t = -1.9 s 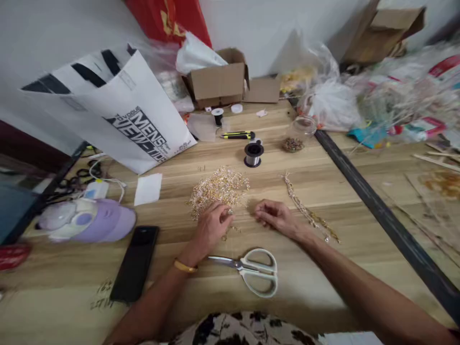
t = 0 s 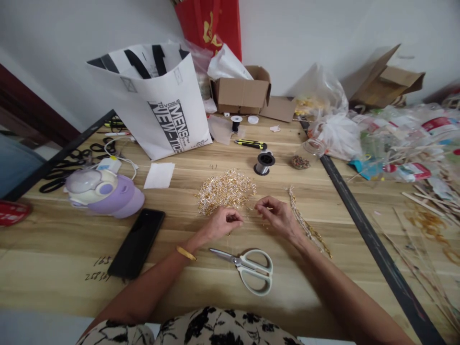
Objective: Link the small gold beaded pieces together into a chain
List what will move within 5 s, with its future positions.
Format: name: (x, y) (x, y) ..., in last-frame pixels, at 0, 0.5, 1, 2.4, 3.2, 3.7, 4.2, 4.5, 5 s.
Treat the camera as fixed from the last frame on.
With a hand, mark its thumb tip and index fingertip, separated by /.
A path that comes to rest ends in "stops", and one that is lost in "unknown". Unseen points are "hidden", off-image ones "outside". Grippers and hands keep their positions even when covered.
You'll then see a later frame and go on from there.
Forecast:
right hand: (257, 207)/(257, 210) (256, 216)/(253, 220) (249, 222)/(244, 225) (249, 215)/(250, 219) (250, 215)/(249, 218) (255, 212)/(251, 207) (247, 223)/(244, 213) (250, 217)/(248, 221) (264, 206)/(259, 210)

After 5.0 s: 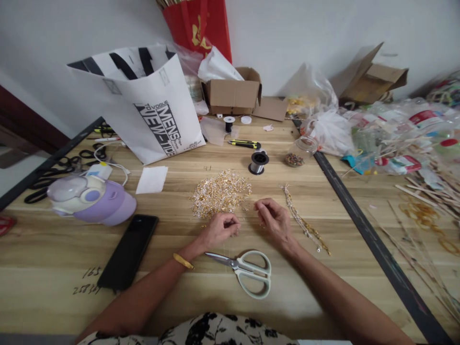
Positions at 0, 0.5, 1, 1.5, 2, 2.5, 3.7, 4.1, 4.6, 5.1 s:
right hand: (258, 206)/(255, 210) (243, 224)/(236, 225) (241, 224)/(240, 226) (248, 216)/(243, 216) (252, 211)/(248, 211) (254, 217)/(250, 209) (243, 218)/(243, 224) (240, 220)/(241, 223) (244, 217)/(244, 223) (245, 214)/(246, 219)

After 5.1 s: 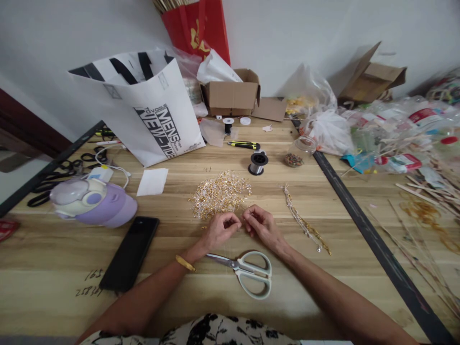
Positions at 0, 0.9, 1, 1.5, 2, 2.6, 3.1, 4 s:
right hand: (245, 215)/(246, 219) (247, 214)/(244, 213) (244, 218)/(241, 214) (245, 220)/(241, 224) (248, 217)/(244, 218) (242, 222)/(238, 223) (241, 219)/(241, 223) (242, 224)/(243, 229)

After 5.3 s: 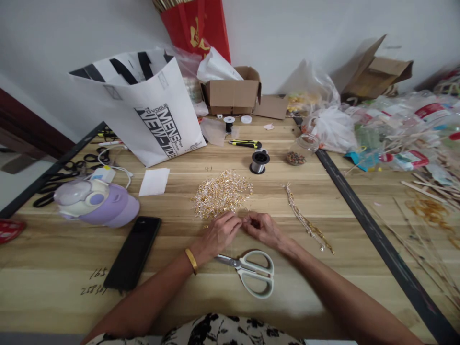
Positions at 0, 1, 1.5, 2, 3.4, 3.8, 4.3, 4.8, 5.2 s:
left hand: (241, 225)/(241, 229) (239, 222)/(239, 226) (242, 222)/(242, 226) (240, 223)/(241, 224) (240, 217)/(237, 222) (239, 215)/(235, 219) (233, 208)/(230, 213) stops
right hand: (245, 226)/(246, 230) (243, 223)/(244, 225) (244, 219)/(245, 224) (245, 220)/(245, 225) (244, 217)/(244, 220) (243, 220)/(243, 223) stops

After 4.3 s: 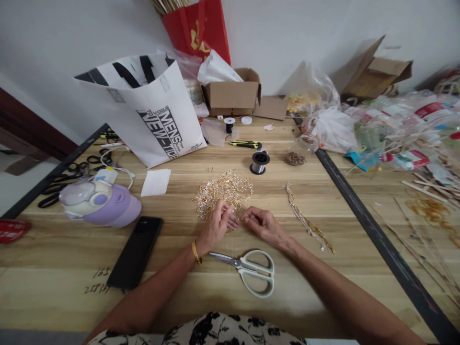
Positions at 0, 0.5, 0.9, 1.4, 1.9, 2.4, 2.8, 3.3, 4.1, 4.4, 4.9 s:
short gold beaded chain on thin wire: (239, 219) (239, 221) (237, 220) (232, 215) (230, 218) (230, 223) (229, 224) (231, 225) stops
left hand: (234, 208)/(231, 212) (230, 206)/(226, 210) (233, 206)/(229, 211) (233, 209)/(229, 214) (232, 211)/(230, 214) (230, 210)/(229, 215) (234, 210)/(231, 214) (238, 212)/(233, 213) (243, 226)/(240, 227) (241, 216)/(237, 221) (241, 219)/(238, 222)
right hand: (245, 220)/(245, 223) (243, 223)/(245, 226) (245, 222)/(245, 226) (246, 222)/(246, 220) (229, 234)/(232, 212) (237, 221)/(238, 225) (238, 222)/(238, 224) (243, 222)/(238, 223) (243, 224)/(238, 223) (247, 222)/(243, 215) (242, 222)/(238, 220)

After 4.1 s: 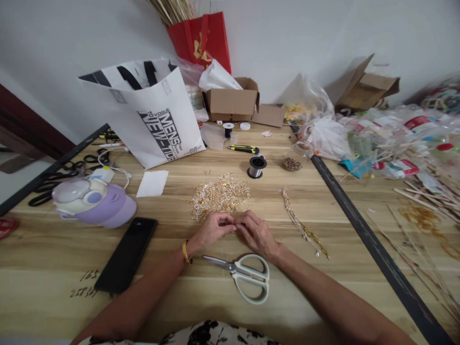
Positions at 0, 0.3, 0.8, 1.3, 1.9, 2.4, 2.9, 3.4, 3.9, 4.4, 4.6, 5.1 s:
left hand: (238, 229)/(236, 230) (237, 219)/(233, 223) (237, 221)/(234, 224) (237, 221)/(233, 223) (236, 224)/(232, 222) stops
right hand: (239, 227)/(233, 226) (243, 225)/(239, 217) (238, 225)/(234, 222) (238, 226)/(234, 227) (237, 228)/(234, 229) (241, 230)/(233, 223) (237, 227)/(231, 221) (238, 225)/(236, 226) (237, 225)/(234, 224) (238, 225)/(238, 229) stops

